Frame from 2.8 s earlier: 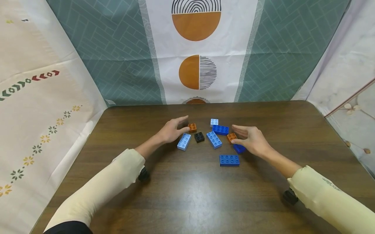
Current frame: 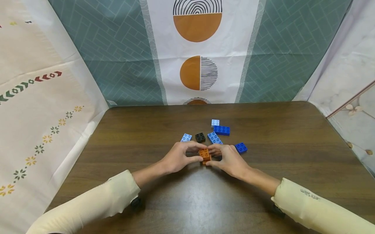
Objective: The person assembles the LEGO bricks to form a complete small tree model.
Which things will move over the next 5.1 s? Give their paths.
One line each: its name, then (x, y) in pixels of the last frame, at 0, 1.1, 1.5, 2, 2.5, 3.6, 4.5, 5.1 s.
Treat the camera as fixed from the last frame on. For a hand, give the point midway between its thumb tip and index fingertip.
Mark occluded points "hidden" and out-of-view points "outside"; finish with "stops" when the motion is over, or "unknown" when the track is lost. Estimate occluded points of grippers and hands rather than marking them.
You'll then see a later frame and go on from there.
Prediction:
small black square brick: (200, 138) (200, 138) (200, 138) (200, 138) (200, 138) (200, 138) (200, 138) (204, 145)
left hand: (203, 154) (205, 157) (205, 157) (205, 157) (204, 157) (198, 135) (198, 137) (202, 146)

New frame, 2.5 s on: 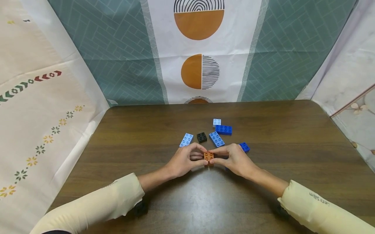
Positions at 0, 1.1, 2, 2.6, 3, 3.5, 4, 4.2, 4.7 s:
small black square brick: (202, 137) (202, 137) (201, 138) (205, 145) (207, 151) (207, 154) stops
left hand: (205, 157) (200, 135) (200, 137) (204, 146) (205, 151) (205, 154) stops

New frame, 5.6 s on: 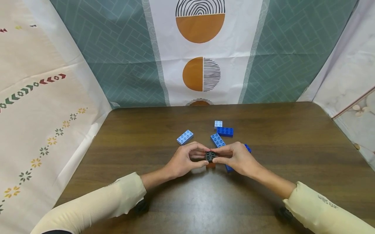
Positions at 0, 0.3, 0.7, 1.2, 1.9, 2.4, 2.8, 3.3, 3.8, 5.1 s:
right hand: (210, 156) (210, 157) (210, 157) (211, 157) (211, 157) (218, 146) (231, 137) (224, 141) (217, 142) (220, 144)

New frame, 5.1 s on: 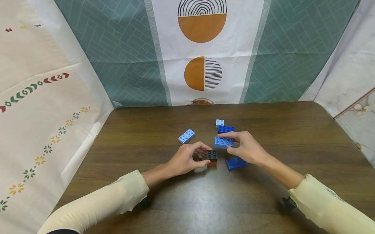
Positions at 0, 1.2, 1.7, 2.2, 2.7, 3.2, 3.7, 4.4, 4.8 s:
light blue long brick: (186, 136) (186, 136) (186, 136) (186, 136) (186, 136) (186, 136) (187, 136) (197, 143) (201, 151)
medium blue long brick: (224, 142) (223, 153) stops
left hand: (208, 156) (208, 157) (208, 157) (208, 157) (201, 141) (188, 131) (187, 135) (196, 144) (200, 152)
right hand: (221, 143) (220, 153) (215, 155) (212, 154) stops

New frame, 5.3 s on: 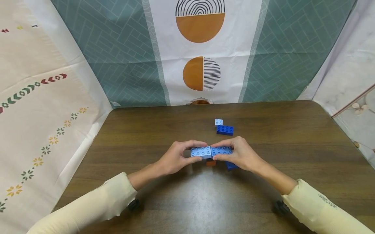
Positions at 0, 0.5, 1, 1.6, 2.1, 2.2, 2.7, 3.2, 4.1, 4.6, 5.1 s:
left hand: (203, 153) (208, 152) (210, 153) stops
right hand: (211, 154) (211, 154) (211, 153) (210, 154) (210, 154) (210, 154) (210, 154) (213, 152) (234, 131) (227, 128) (226, 129)

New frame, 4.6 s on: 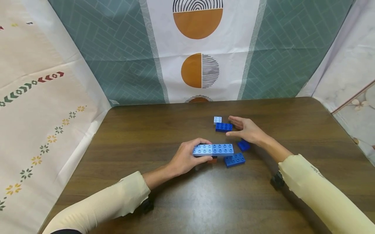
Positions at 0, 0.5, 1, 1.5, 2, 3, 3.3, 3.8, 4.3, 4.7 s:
dark blue long brick: (224, 127) (224, 128) (224, 131) (225, 132) (221, 140) (208, 148) stops
left hand: (210, 152) (210, 152) (210, 151) (210, 152) (209, 152) (207, 149) (207, 149) (207, 150) (204, 146) (204, 146)
right hand: (226, 125) (225, 127) (225, 129) (225, 131) (223, 139) (209, 147) stops

